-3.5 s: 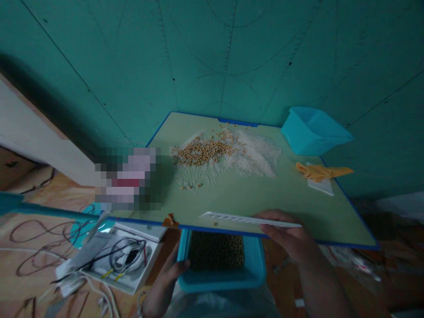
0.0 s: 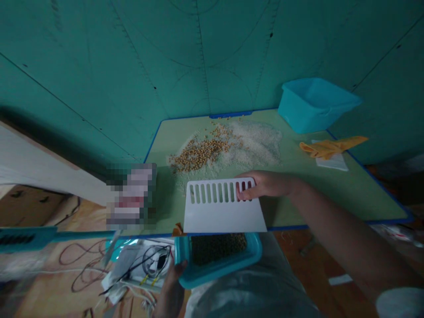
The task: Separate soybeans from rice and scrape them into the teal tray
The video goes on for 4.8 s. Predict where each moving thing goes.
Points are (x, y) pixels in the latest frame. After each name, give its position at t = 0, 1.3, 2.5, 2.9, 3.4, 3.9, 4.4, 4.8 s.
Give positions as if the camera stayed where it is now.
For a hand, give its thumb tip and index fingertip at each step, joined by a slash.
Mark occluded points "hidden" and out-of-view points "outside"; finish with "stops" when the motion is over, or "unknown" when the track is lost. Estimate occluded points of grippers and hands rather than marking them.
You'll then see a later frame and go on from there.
white slotted plastic scraper: (224, 206) (216, 176) (217, 177) (216, 179) (215, 185) (215, 198) (218, 201) (223, 209)
teal tray containing beans: (219, 256) (212, 255) (212, 256) (212, 256) (212, 256) (210, 255) (212, 255) (218, 255)
left hand: (184, 259)/(187, 257) (180, 257)/(183, 254) (181, 257)/(184, 240) unknown
right hand: (240, 201)/(239, 199) (233, 173)/(231, 168) (232, 172)/(230, 169) (232, 176)/(229, 171) (231, 181)/(228, 176) (232, 191)/(229, 186) (237, 198)/(233, 192) (242, 203)/(237, 198)

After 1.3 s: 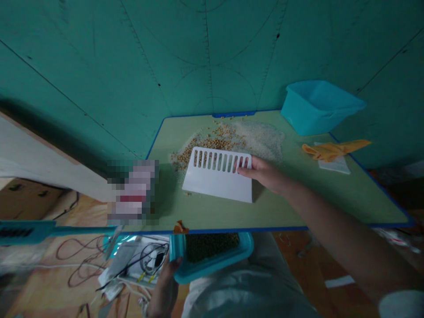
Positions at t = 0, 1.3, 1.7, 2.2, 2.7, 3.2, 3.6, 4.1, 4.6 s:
white slotted plastic scraper: (219, 175) (219, 175) (219, 178) (217, 184) (217, 196) (221, 200) (226, 207) (233, 179) (248, 139)
teal tray containing beans: (212, 254) (212, 254) (212, 254) (212, 254) (210, 253) (212, 254) (218, 254) (222, 253) (228, 255)
left hand: (181, 254)/(183, 251) (181, 254)/(184, 237) unknown
right hand: (236, 172)/(234, 168) (235, 172)/(233, 168) (235, 175)/(232, 170) (234, 180)/(231, 175) (234, 190)/(232, 185) (240, 197)/(235, 191) (244, 202)/(240, 197) (247, 167)/(246, 165) (264, 139)/(268, 130)

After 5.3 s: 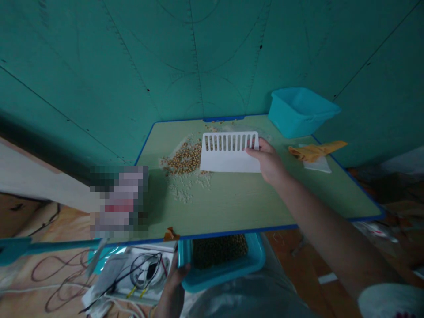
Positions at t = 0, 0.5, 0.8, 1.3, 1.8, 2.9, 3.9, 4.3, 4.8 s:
white slotted plastic scraper: (231, 153) (225, 161) (225, 157) (224, 159) (221, 163) (216, 169) (214, 174) (214, 175) (211, 182)
left hand: (186, 262)/(185, 239) (188, 261)/(189, 242) (187, 261)/(187, 239) (188, 260)/(192, 251) (188, 260)/(192, 247) (189, 260)/(188, 239) stops
right hand: (245, 150)/(248, 144) (241, 156)/(242, 150) (241, 155)/(241, 149) (239, 156)/(240, 151) (235, 159)/(237, 153) (231, 163)/(232, 158) (229, 167)/(229, 161) (229, 169)/(228, 162) (227, 172)/(225, 166)

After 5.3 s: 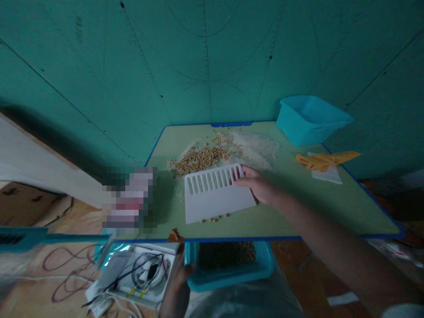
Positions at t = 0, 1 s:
white slotted plastic scraper: (219, 193) (218, 217)
right hand: (233, 184)/(231, 176) (240, 220)/(231, 211)

